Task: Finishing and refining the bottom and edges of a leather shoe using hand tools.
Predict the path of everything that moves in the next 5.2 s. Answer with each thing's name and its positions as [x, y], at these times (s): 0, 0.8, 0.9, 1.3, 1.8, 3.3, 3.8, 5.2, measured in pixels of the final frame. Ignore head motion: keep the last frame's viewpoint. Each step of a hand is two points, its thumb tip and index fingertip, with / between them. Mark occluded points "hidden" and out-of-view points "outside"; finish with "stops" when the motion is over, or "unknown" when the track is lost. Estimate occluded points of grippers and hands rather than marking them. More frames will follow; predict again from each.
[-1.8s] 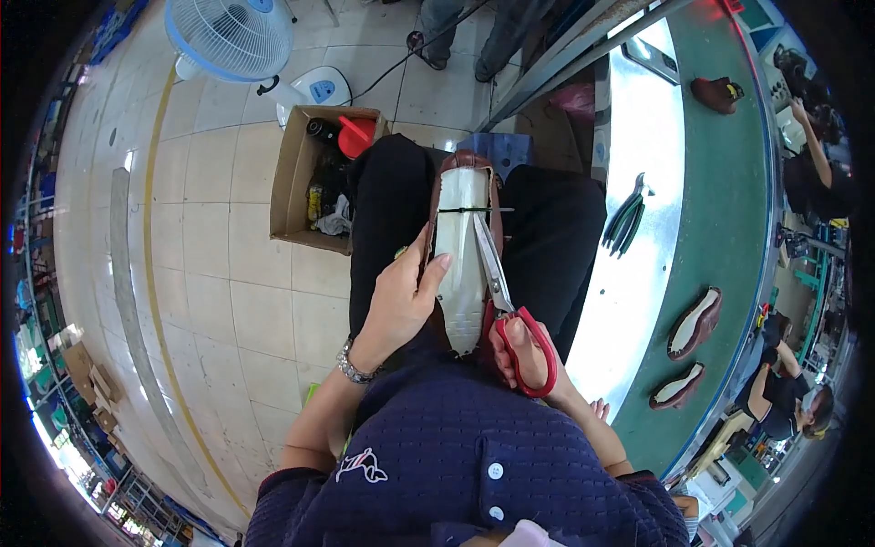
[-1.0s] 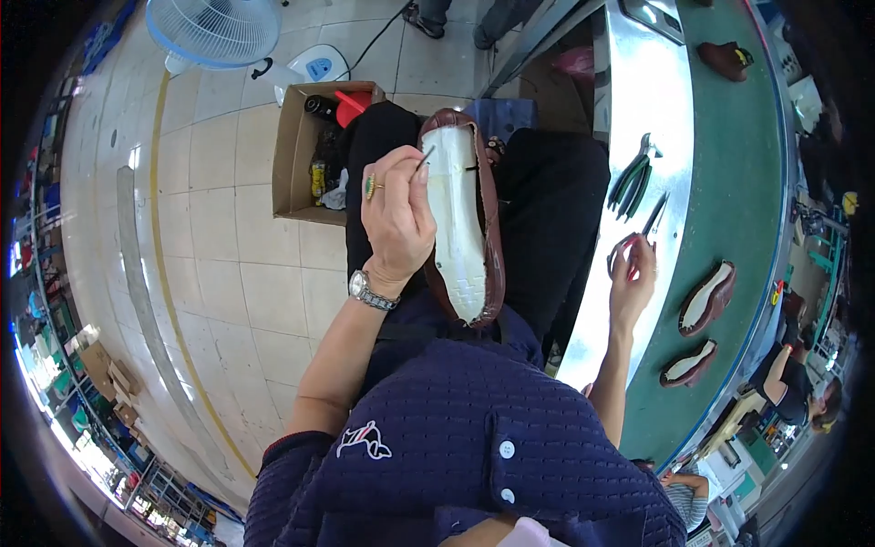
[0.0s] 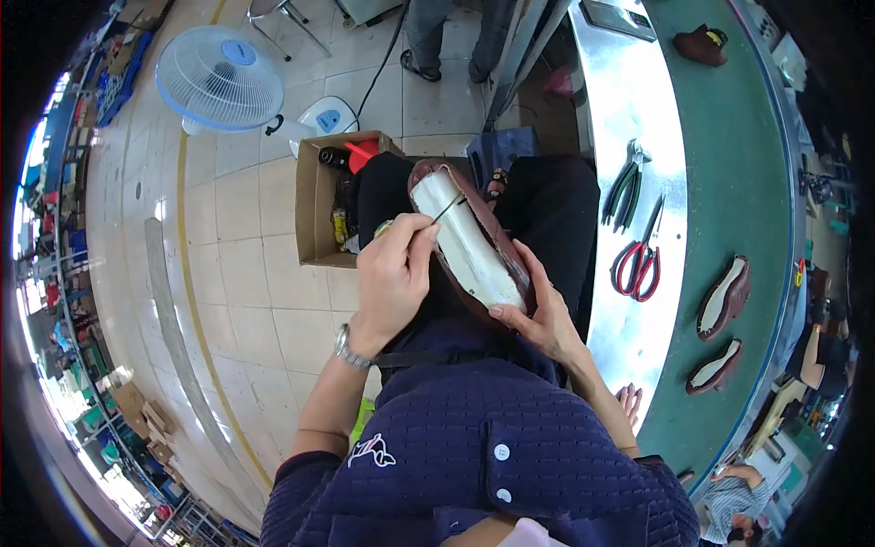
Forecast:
brown leather boot with white insole: [472, 243] [474, 245] [483, 240] [516, 183] [532, 165] [511, 166] [507, 166] [500, 171]
green-handled lasting pliers: [625, 185] [625, 185] [625, 185] [625, 185] [624, 172] [591, 145] [577, 144] [582, 128]
black zip tie: [447, 209] [333, 204] [325, 204] [299, 204] hidden hidden hidden hidden
left hand: [435, 238]/[433, 231] [404, 222]/[407, 205] [276, 178]/[277, 158] [290, 192]/[287, 183] [541, 147]/[537, 96] [528, 197]/[530, 141] [532, 193]/[532, 141] [530, 188]/[527, 144]
right hand: [494, 311]/[521, 241] [494, 314]/[518, 246] [506, 304]/[530, 234] [593, 181]/[610, 163] [615, 166]/[647, 157] [596, 171]/[591, 108] [587, 167]/[586, 117] [577, 164]/[587, 109]

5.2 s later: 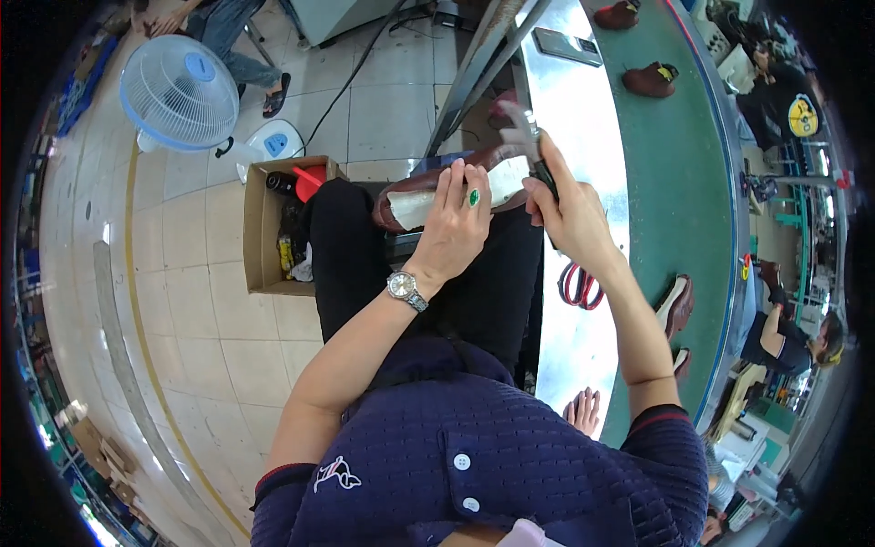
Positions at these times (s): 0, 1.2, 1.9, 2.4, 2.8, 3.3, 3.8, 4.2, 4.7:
brown leather boot with white insole: [454, 196] [462, 189] [459, 185] [463, 183] [463, 180] [452, 251] [389, 276] [404, 271] [408, 273]
green-handled lasting pliers: [533, 153] [511, 201] [476, 169] [443, 186] [507, 209] [597, 244] [538, 223] [410, 304] [425, 303]
left hand: [482, 211]/[480, 170] [446, 218]/[448, 175] [430, 221]/[414, 162] [418, 231]/[413, 180] [421, 227]/[420, 168] [481, 269]/[476, 246] [360, 291]/[351, 285] [384, 303]/[368, 278] [384, 247]/[396, 217]
right hand: [528, 187]/[538, 134] [527, 239]/[511, 193] [488, 208]/[485, 140] [462, 220]/[454, 160] [492, 238]/[507, 203] [577, 259]/[599, 248] [526, 235]/[528, 196] [451, 319]/[389, 283] [458, 323]/[406, 285]

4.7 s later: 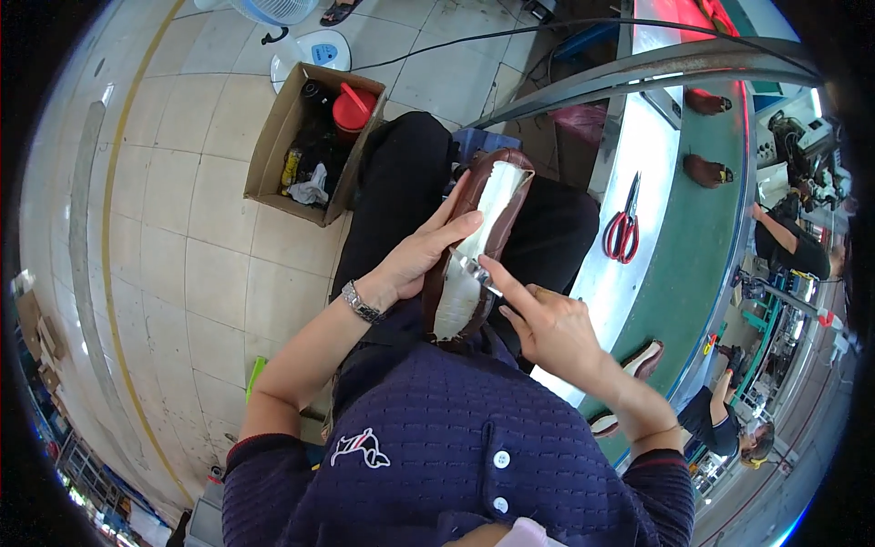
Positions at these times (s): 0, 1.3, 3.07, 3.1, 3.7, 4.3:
green-handled lasting pliers: [488, 280] [482, 222] [458, 314] [456, 313] [465, 275] [612, 233]
left hand: [475, 210]/[474, 181] [474, 248]/[467, 189] [451, 324]/[453, 307] [449, 324]/[451, 308] [452, 332]/[460, 293] [493, 291]/[486, 198]
right hand: [514, 310]/[488, 258] [503, 251]/[479, 192] [482, 335]/[425, 329] [486, 327]/[428, 316] [502, 294]/[453, 251] [596, 266]/[608, 208]

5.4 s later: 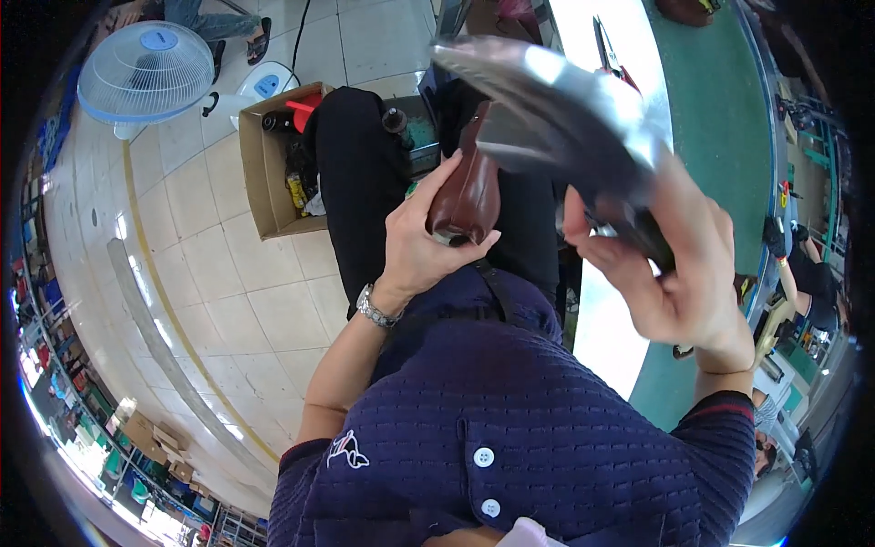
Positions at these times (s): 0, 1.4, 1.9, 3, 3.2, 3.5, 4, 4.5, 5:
brown leather boot with white insole: [466, 189] [485, 163] [457, 179] [460, 203] [457, 199] [465, 205] [468, 191] [536, 111] [613, 111]
green-handled lasting pliers: [602, 164] [470, 255] [528, 227] [521, 259] [514, 260] [522, 273] [546, 235] [632, 192] [646, 208]
left hand: [489, 242]/[457, 161] [501, 234]/[465, 162] [486, 235]/[434, 170] [474, 267]/[435, 199] [470, 265]/[428, 198] [477, 270]/[439, 206] [489, 252]/[442, 194] [564, 203]/[521, 110] [601, 192]/[633, 106]
right hand: [588, 238]/[565, 116] [547, 267]/[489, 252] [547, 274]/[517, 213] [492, 258]/[534, 281] [485, 255]/[522, 294] [495, 246]/[533, 298] [517, 234]/[540, 264] [612, 202]/[639, 165] [565, 164]/[634, 92]

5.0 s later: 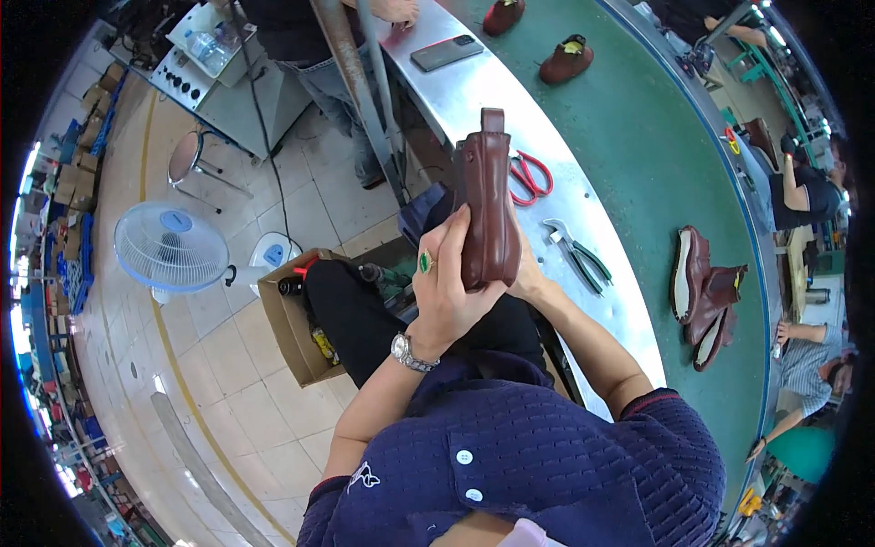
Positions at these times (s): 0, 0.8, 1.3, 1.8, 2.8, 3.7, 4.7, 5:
brown leather boot with white insole: [487, 205] [471, 193] [495, 181] [501, 214] [664, 166] [641, 194] stops
brown leather boot with white insole: [566, 60] [566, 60] [566, 60] [566, 60] [566, 60] [559, 126] [390, 296] [422, 301]
left hand: [496, 268]/[464, 208] [487, 272]/[457, 214] [526, 272]/[471, 190] [515, 297]/[475, 211] [404, 329]/[385, 307] [443, 290]/[420, 239] [419, 348]/[367, 277] [446, 353]/[406, 284]
right hand: [468, 261]/[502, 178] [460, 249]/[491, 173] [469, 257]/[512, 161] [470, 261]/[496, 194] [623, 174]/[646, 152] [596, 65]/[596, 80] [513, 230]/[509, 221] [402, 268]/[400, 245]

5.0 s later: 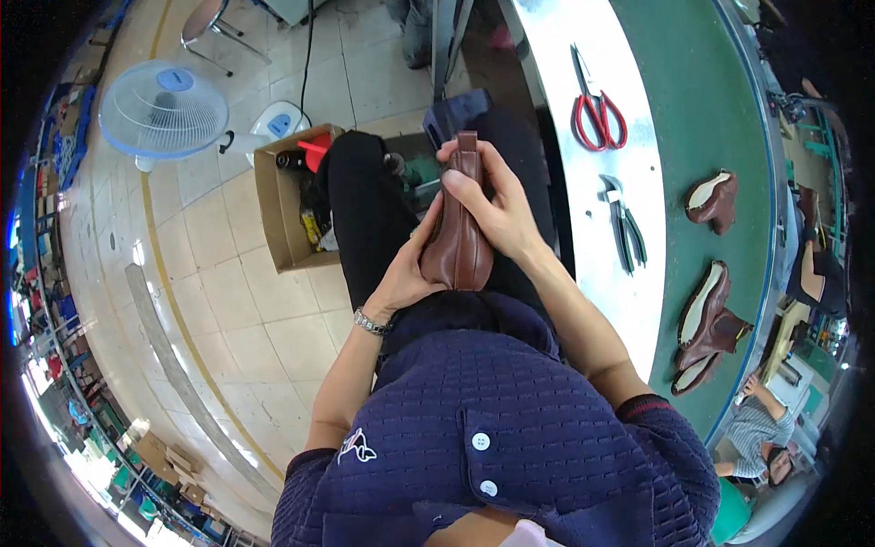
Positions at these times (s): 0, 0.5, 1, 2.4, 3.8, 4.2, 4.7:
brown leather boot with white insole: [459, 226] [437, 238] [442, 239] [392, 242] [392, 213] [393, 211] [402, 219]
green-handled lasting pliers: [623, 223] [623, 223] [623, 223] [599, 227] [419, 166] [423, 170] [425, 144]
left hand: [463, 290]/[438, 195] [466, 307]/[426, 200] [483, 301]/[417, 206] [371, 171]/[397, 173] [381, 160]/[383, 133] [376, 158]/[375, 130] [389, 145]/[392, 128]
right hand: [448, 179]/[450, 149] [419, 208]/[430, 187] [422, 210]/[430, 195] [601, 217]/[596, 202] [443, 208]/[433, 160] [448, 213]/[440, 159] [468, 192]/[442, 127]

